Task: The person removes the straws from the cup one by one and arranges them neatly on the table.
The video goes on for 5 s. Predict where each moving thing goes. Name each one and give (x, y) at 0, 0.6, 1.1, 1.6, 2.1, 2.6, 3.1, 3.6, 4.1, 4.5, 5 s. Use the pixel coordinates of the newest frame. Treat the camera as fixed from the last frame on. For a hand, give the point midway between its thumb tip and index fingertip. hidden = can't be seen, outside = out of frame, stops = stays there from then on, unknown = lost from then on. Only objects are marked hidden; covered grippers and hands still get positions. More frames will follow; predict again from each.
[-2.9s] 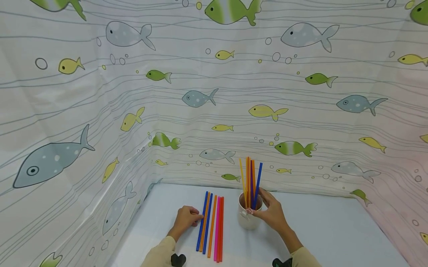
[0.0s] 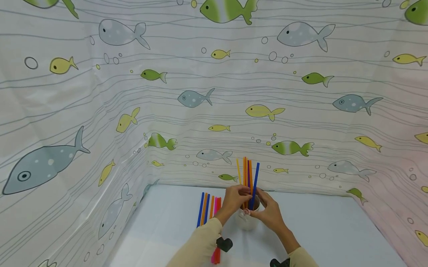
blue straw: (255, 187) (255, 186) (255, 186) (254, 186) (255, 184) (248, 170) (235, 161) (217, 171) (205, 186) (199, 196) (194, 207)
left hand: (248, 194) (250, 195) (250, 194) (251, 194) (250, 191) (245, 174) (231, 160) (213, 169) (202, 183) (196, 193) (191, 202)

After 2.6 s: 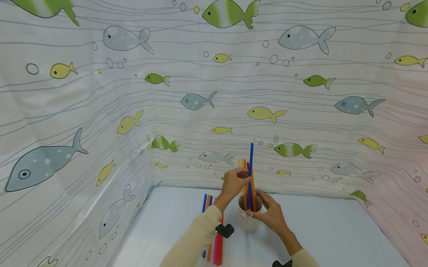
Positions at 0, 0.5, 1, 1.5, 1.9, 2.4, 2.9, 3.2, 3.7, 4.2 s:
blue straw: (250, 171) (237, 162) (218, 173) (207, 187) (201, 197) (196, 208) (196, 217) (195, 219) stops
left hand: (247, 175) (233, 162) (216, 171) (205, 185) (198, 194) (194, 204) (195, 213) stops

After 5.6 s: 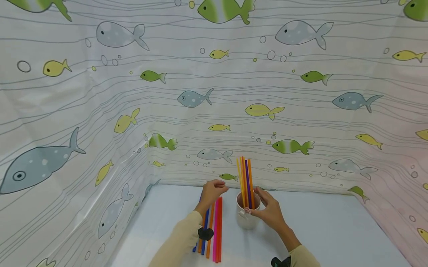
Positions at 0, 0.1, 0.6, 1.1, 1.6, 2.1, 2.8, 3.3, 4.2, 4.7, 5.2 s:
orange straw: (251, 185) (251, 185) (251, 185) (251, 184) (253, 185) (253, 185) (252, 185) (250, 185) (246, 184) (245, 184) (244, 176)
left hand: (223, 187) (227, 186) (240, 184) (247, 186) (249, 187) (249, 189) (250, 190) (249, 190) (244, 187) (243, 188) (241, 176)

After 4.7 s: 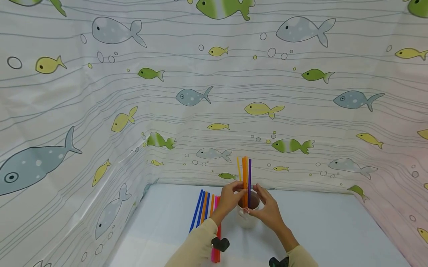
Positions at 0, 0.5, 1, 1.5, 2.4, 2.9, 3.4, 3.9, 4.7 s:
orange straw: (245, 184) (243, 178) (236, 171) (212, 168) (192, 195) (189, 209) (188, 215) (189, 219) (188, 220)
left hand: (243, 187) (241, 176) (233, 160) (215, 159) (190, 185) (188, 198) (188, 207) (189, 210) (189, 211)

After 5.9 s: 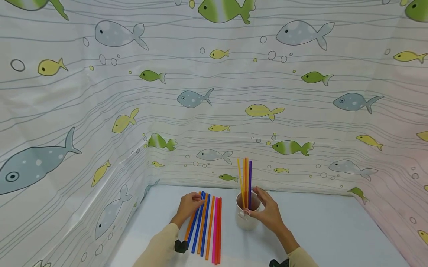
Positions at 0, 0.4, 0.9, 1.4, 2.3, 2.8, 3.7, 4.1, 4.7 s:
purple straw: (249, 185) (249, 185) (249, 185) (250, 186) (250, 180) (250, 170) (236, 144) (219, 152) (199, 176)
left hand: (198, 201) (213, 196) (234, 187) (244, 187) (246, 181) (246, 167) (232, 141) (216, 148) (195, 170)

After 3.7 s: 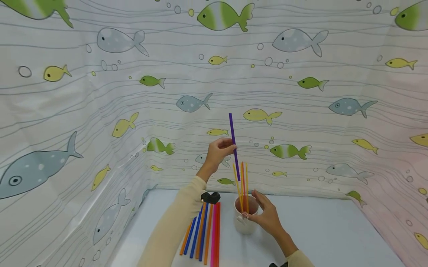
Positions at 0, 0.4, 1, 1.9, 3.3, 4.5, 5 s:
purple straw: (235, 148) (219, 155) (198, 180) (184, 213) (185, 225) stops
left hand: (231, 144) (215, 151) (194, 173) (182, 205) (184, 217) (186, 209) (207, 194)

